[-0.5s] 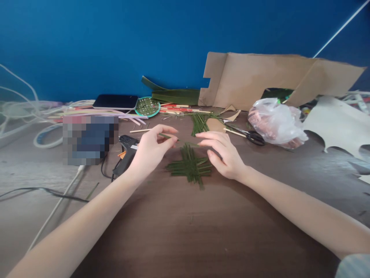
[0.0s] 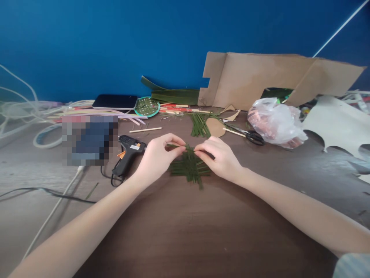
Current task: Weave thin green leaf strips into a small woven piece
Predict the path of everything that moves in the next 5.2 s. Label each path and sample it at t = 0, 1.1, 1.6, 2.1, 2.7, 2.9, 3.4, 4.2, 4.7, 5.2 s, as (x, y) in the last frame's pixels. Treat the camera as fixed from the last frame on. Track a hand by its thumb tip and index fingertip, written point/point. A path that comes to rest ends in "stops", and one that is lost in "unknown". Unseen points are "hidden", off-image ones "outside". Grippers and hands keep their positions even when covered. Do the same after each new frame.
thin green leaf strip: (186, 147) (190, 140) (190, 141) (189, 147) (189, 154) stops
left hand: (184, 148)/(183, 147) (185, 164)/(177, 148) (185, 164)/(179, 152) (184, 164)/(182, 152) (184, 164)/(180, 154) (180, 159)/(181, 159) (179, 158)/(183, 158) (179, 156)/(182, 157) stops
right hand: (196, 152)/(195, 154) (203, 146)/(200, 147) (201, 146)/(198, 146) (202, 150)/(202, 154) (198, 155)/(202, 158) (196, 157)/(202, 158) stops

